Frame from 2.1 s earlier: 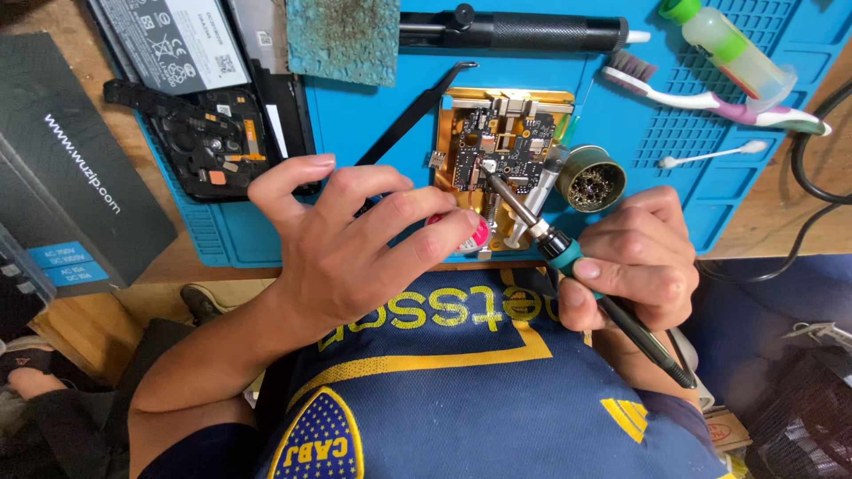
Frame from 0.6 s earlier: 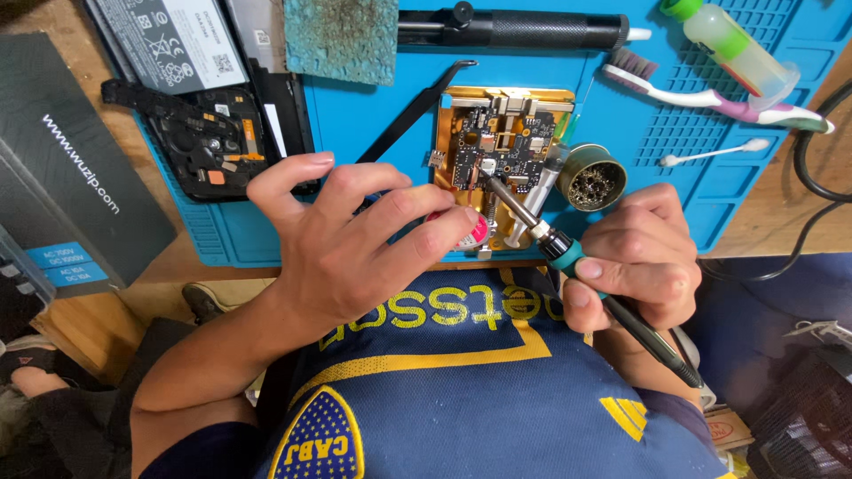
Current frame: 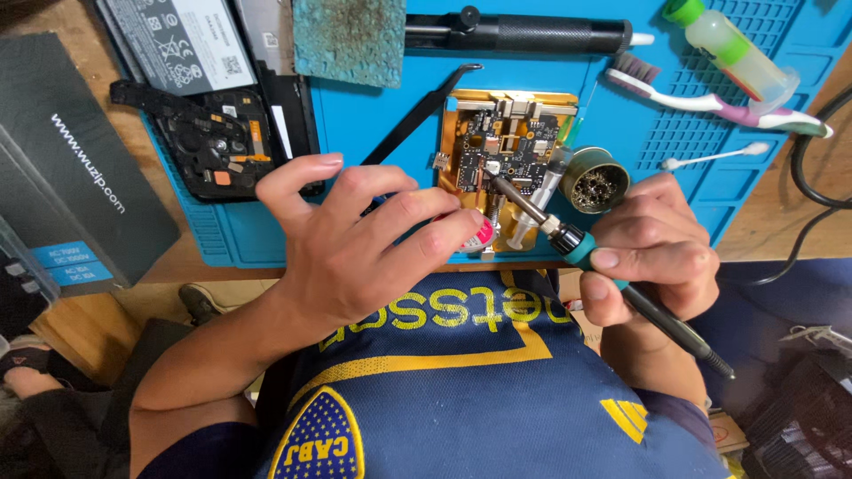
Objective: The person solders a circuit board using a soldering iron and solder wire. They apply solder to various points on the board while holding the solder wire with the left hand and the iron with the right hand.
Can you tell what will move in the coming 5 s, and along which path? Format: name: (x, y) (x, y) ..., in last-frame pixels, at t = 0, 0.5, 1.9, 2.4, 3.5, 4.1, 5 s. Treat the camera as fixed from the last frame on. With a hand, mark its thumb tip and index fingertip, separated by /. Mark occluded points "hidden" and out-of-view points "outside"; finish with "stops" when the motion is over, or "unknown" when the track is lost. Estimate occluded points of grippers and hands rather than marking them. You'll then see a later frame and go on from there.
pink-labeled spool of copper solder wick: (477, 233) (476, 233) (474, 234) (474, 233) (459, 235) stops
left hand: (469, 199)/(467, 213) (470, 195)/(466, 213) (462, 194)/(462, 209) (466, 193)/(462, 209) (460, 199)/(450, 213) (451, 197)/(447, 214) (451, 197)/(445, 215)
right hand: (590, 278)/(613, 260) (585, 275)/(609, 259) (586, 275)/(609, 260) (584, 273)/(607, 261) (606, 285)/(628, 267) (592, 279)/(616, 260) (595, 270)/(620, 254)

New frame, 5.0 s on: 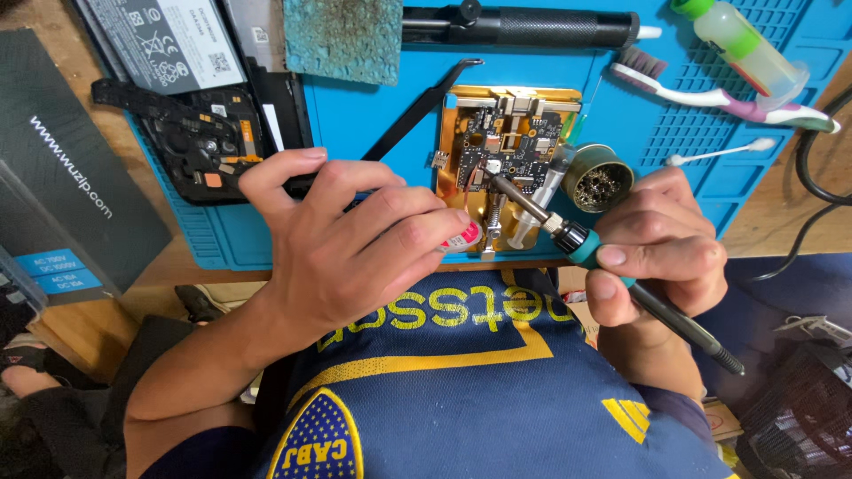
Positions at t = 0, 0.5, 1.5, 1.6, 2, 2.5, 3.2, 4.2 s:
soldering iron with teal grip: (595, 253) (598, 252) (598, 253) (601, 255) (658, 250) (678, 259) (645, 254) (594, 252)
pink-labeled spool of copper solder wick: (461, 236) (442, 244) (428, 241) (425, 239) (405, 254) (409, 257) (424, 197) hidden
left hand: (451, 200)/(446, 218) (440, 205)/(444, 224) (417, 205)/(431, 222) (412, 206)/(427, 223) (395, 235)/(421, 231) (415, 206)/(407, 231) (404, 179)/(446, 162) (442, 159)/(441, 188)
right hand: (599, 273)/(625, 257) (604, 271)/(632, 256) (603, 274)/(631, 255) (612, 278)/(637, 257) (646, 279)/(697, 255) (663, 281)/(715, 265) (642, 288)/(687, 257) (593, 275)/(630, 252)

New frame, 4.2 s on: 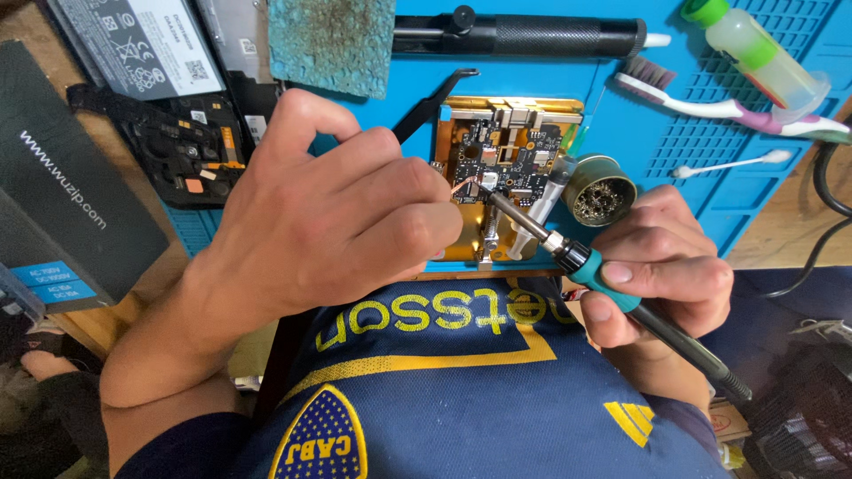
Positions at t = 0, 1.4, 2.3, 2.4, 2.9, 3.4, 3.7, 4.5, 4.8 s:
soldering iron with teal grip: (595, 273) (602, 267) (605, 258) (611, 256) (608, 254) (604, 253) (609, 252) (620, 245) (631, 239)
left hand: (436, 183)/(434, 212) (400, 169)/(432, 201) (411, 167)/(440, 190) (411, 169)/(439, 190) (401, 174)/(436, 186) (406, 175)/(438, 188) (412, 171)/(439, 189) (410, 169)/(437, 187) (419, 171)/(438, 188)
right hand: (593, 297)/(632, 275) (603, 283)/(636, 267) (610, 279)/(637, 254) (615, 277)/(642, 252) (610, 275)/(639, 252) (609, 275)/(635, 253) (612, 271)/(638, 250) (622, 264)/(654, 245) (635, 257)/(660, 232)

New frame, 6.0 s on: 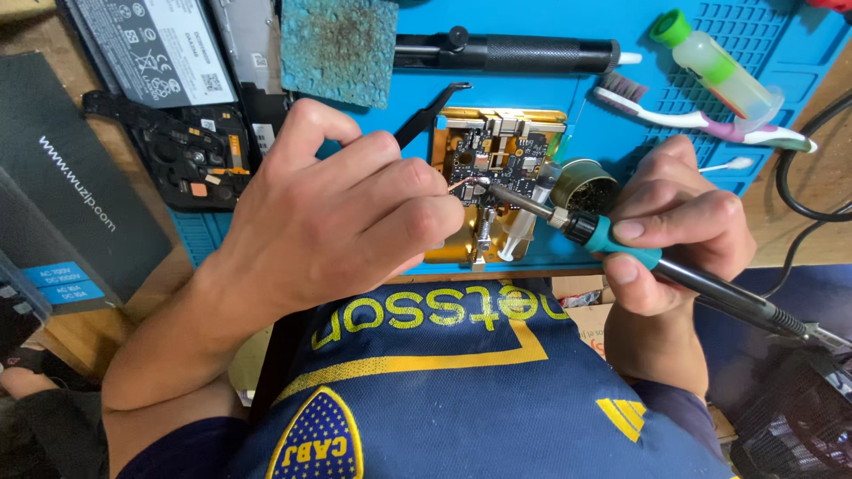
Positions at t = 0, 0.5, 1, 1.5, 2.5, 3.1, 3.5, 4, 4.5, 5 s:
soldering iron with teal grip: (610, 238) (608, 241) (604, 243) (601, 253) (630, 259) (627, 253) (600, 261) stops
left hand: (425, 170)/(435, 207) (423, 171)/(435, 206) (435, 171)/(435, 207) (432, 175)/(443, 202) (410, 173)/(446, 197) (398, 165)/(426, 201) (432, 182)/(437, 213) (432, 179)/(433, 208) (440, 178)/(430, 210) (431, 188)/(439, 210)
right hand: (617, 254)/(640, 231) (613, 259)/(637, 234) (608, 264)/(632, 237) (599, 266)/(628, 252) (637, 281)/(673, 253) (628, 277)/(666, 250) (606, 282)/(633, 259) (606, 278)/(633, 255) (596, 273)/(623, 251) (600, 275)/(621, 255)

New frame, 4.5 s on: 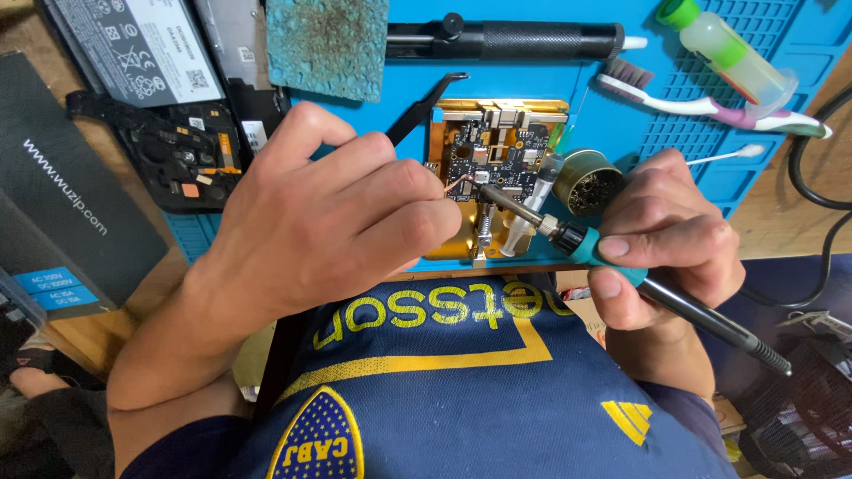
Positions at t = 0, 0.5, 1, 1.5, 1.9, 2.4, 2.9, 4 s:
soldering iron with teal grip: (595, 250) (598, 255) (610, 261) (609, 249) (612, 243) (608, 239) stops
left hand: (436, 176)/(426, 210) (427, 187)/(435, 210) (426, 214)/(434, 229) (406, 210)/(424, 220) (414, 197)/(429, 210) (416, 185)/(432, 204) (418, 181)/(430, 203) (420, 175)/(429, 198)
right hand: (600, 270)/(627, 248) (603, 273)/(625, 251) (617, 273)/(634, 256) (621, 262)/(634, 238) (624, 257)/(641, 236) (618, 253)/(635, 232) (625, 248)/(641, 225) (617, 251)/(640, 231)

